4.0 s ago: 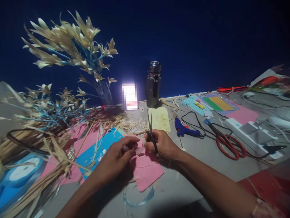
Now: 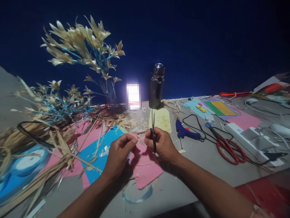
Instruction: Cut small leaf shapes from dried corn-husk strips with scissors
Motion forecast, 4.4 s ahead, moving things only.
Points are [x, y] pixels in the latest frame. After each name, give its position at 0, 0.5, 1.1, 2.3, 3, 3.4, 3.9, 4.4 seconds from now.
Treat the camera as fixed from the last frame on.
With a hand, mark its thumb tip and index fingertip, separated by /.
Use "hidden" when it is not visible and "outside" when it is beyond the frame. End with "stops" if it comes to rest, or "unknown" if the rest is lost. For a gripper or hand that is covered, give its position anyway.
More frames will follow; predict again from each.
small black-handled scissors: [154, 135] [152, 136] [141, 151] [157, 131] [154, 133] [149, 139] [140, 147] [139, 149]
small corn-husk leaf piece: [140, 139] [139, 142] [126, 138] [140, 138] [141, 144] [143, 149] [129, 134] [128, 134]
left hand: [138, 139]/[136, 147] [136, 140]/[134, 145] [124, 134]/[124, 141] [138, 139]/[136, 143] [139, 145]/[138, 151] [142, 146]/[140, 153] [133, 136]/[128, 139] [131, 137]/[128, 141]
right hand: [143, 143]/[146, 138] [141, 144]/[145, 141] [137, 163]/[145, 166] [142, 143]/[146, 137] [143, 145]/[145, 139] [146, 146]/[146, 144] [134, 157]/[140, 162] [133, 159]/[142, 163]

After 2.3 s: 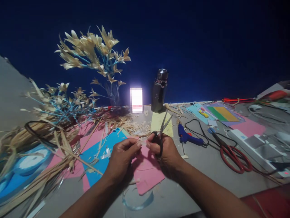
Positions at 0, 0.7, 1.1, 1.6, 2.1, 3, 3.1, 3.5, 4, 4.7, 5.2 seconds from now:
small black-handled scissors: [160, 135] [156, 137] [152, 142] [142, 150] [141, 152] [141, 153] [141, 153] [141, 154] [141, 154] [141, 155] [159, 135]
small corn-husk leaf piece: [142, 141] [143, 148] [145, 153] [132, 136] [131, 137] [131, 137] [131, 137] [131, 137] [130, 137] [129, 137] [142, 142]
left hand: [141, 142]/[139, 146] [142, 148]/[140, 154] [144, 150]/[142, 157] [136, 139]/[131, 142] [134, 139]/[131, 144] [134, 138]/[130, 144] [134, 138]/[130, 144] [134, 138]/[131, 143] [134, 139]/[129, 143] [134, 140]/[129, 143] [135, 149]/[140, 147]
right hand: [145, 146]/[149, 141] [146, 148]/[148, 142] [148, 150]/[148, 147] [136, 160]/[142, 166] [135, 162]/[144, 168] [136, 165]/[144, 169] [136, 164]/[144, 169] [135, 164]/[144, 169] [135, 165]/[145, 170] [135, 165]/[144, 172] [146, 147]/[147, 144]

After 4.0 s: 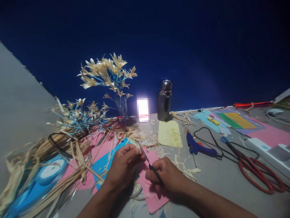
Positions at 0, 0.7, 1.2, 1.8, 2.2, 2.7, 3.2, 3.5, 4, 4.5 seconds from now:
small black-handled scissors: [150, 166] [150, 166] [167, 145] [168, 147] [161, 150] [153, 167] [153, 168] [153, 167] [153, 168] [158, 153]
small corn-husk leaf piece: [139, 147] [138, 148] [150, 153] [152, 157] [148, 156] [140, 153] [140, 153] [140, 152] [139, 152] [144, 153]
left hand: [142, 150]/[138, 154] [143, 151]/[138, 154] [144, 160]/[149, 158] [150, 155]/[151, 159] [148, 153]/[144, 158] [141, 149]/[137, 154] [141, 150]/[136, 153] [140, 149]/[135, 152] [140, 149]/[135, 153] [144, 149]/[142, 153]
right hand: [144, 177]/[155, 183] [144, 177]/[154, 186] [155, 158]/[156, 154] [154, 160]/[158, 155] [153, 161]/[155, 165] [151, 180]/[157, 190] [150, 182]/[160, 188] [150, 180]/[161, 187] [149, 184]/[163, 187] [151, 170]/[152, 171]

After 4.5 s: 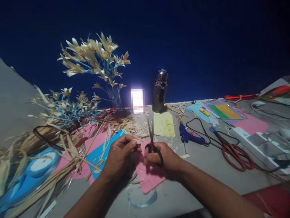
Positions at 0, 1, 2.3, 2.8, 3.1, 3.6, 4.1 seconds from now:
small black-handled scissors: [152, 144] [168, 129] [163, 128] [160, 132] [163, 126] [153, 149] [153, 152]
small corn-husk leaf piece: [139, 144] [154, 138] [153, 140] [153, 146] [152, 142] [138, 135] [139, 139]
left hand: [139, 140]/[136, 143] [157, 136]/[154, 140] [154, 139]/[151, 143] [154, 144]/[150, 149] [152, 140]/[148, 145] [138, 135]/[133, 138] [138, 139]/[134, 140]
right hand: [145, 158]/[147, 159] [153, 139]/[156, 136] [155, 138]/[156, 137] [152, 147]/[154, 143] [158, 139]/[157, 139] [156, 162]/[158, 164] [155, 167]/[161, 166]

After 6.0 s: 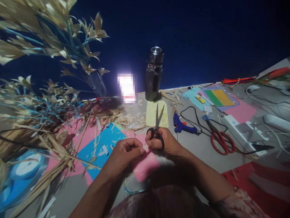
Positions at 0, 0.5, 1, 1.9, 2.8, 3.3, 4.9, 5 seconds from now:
small black-handled scissors: [156, 130] [143, 140] [142, 144] [158, 128] [158, 127] [158, 128] [154, 128] [150, 133]
small corn-husk leaf piece: [146, 148] [134, 133] [133, 132] [145, 144] [146, 141] [147, 139] hidden hidden
left hand: [147, 148]/[142, 152] [136, 135]/[134, 138] [137, 134]/[133, 137] [145, 144]/[144, 145] [148, 146]/[143, 146] [144, 146]/[144, 142] [112, 143]/[112, 153] [119, 145]/[117, 150]
right hand: [145, 147]/[148, 140] [140, 148]/[143, 156] [136, 157]/[145, 162] [145, 141]/[148, 136] [146, 136]/[149, 136] [146, 136]/[150, 136] [143, 139]/[148, 139] [141, 143]/[148, 143]

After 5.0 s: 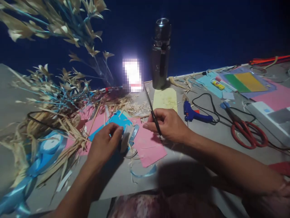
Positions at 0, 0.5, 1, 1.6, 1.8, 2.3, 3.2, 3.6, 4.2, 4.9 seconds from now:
small black-handled scissors: [154, 115] [163, 109] [159, 117] [148, 134] [148, 134] [151, 131] [155, 119] [155, 122] [158, 117] [156, 124]
wide pale corn-husk strip: [126, 139] [127, 134] [145, 136] [131, 133] [132, 131] [130, 134] [138, 128] [143, 133] [133, 133] [146, 137]
left hand: [123, 128]/[121, 133] [129, 128]/[126, 132] [145, 135]/[141, 139] [129, 128]/[127, 135] [130, 129]/[128, 136] [130, 134]/[124, 141] [139, 130]/[135, 135] [147, 135]/[144, 137] [139, 136]/[137, 132] [150, 139]/[145, 141]
right hand: [144, 124]/[151, 125] [151, 117]/[155, 115] [148, 127]/[151, 123] [147, 149]/[156, 144] [144, 149]/[155, 146] [143, 141]/[155, 140] [144, 135]/[146, 125] [147, 137]/[147, 128] [148, 130]/[151, 122] [145, 140]/[148, 130]

